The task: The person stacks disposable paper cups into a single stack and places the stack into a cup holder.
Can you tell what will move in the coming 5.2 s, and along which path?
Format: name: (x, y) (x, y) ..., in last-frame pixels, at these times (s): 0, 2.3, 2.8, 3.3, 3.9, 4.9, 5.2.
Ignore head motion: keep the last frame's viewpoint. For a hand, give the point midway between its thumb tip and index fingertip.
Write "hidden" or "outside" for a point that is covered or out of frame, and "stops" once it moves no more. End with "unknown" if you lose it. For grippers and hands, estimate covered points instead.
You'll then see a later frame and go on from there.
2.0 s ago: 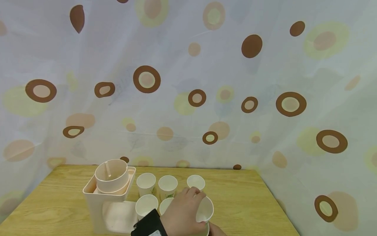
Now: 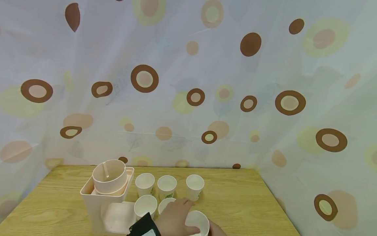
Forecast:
white paper cup: (166, 206) (179, 193) (191, 199) (193, 209) (193, 216) (192, 219) (189, 217)
left hand: (200, 214) (185, 188) (196, 192) (200, 203) (200, 211) (200, 214) (194, 209)

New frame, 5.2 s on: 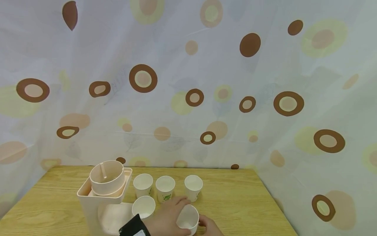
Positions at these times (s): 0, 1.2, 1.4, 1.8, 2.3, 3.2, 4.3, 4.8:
white paper cup: (144, 207) (147, 209) (149, 207) (162, 194) (178, 192) (186, 204) (189, 209) (188, 212)
left hand: (193, 210) (155, 202) (157, 199) (169, 189) (185, 186) (192, 197) (195, 201) (195, 204)

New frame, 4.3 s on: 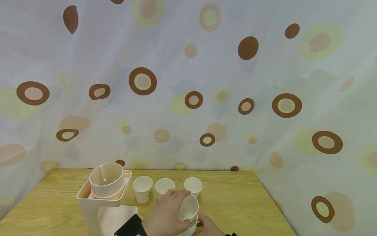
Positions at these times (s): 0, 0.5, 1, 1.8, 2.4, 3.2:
stack of white paper cups in a brown holder: (187, 231) (187, 232) (188, 231) (189, 226) (189, 227) (185, 223)
left hand: (194, 203) (194, 206) (195, 209) (194, 212) (195, 214) (189, 194)

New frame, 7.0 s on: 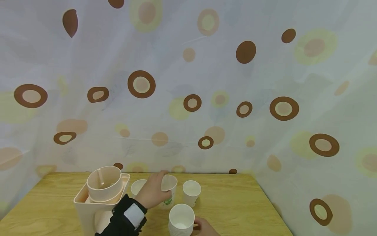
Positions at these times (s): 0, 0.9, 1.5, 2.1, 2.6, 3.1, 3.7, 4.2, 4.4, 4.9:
stack of white paper cups in a brown holder: (181, 222) (181, 221) (181, 221) (181, 223) (181, 225) (182, 227) stops
white paper cup: (168, 189) (174, 182) (181, 185) (186, 195) (186, 198) (185, 204) (184, 209) (182, 210) (182, 210) (184, 212)
left hand: (174, 179) (180, 175) (187, 180) (191, 188) (191, 191) (191, 195) (192, 203) (189, 203) (189, 203) (190, 207)

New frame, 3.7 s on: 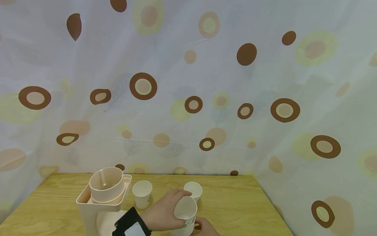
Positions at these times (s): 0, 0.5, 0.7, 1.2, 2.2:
left hand: (193, 204) (190, 204) (190, 204) (192, 208) (193, 212)

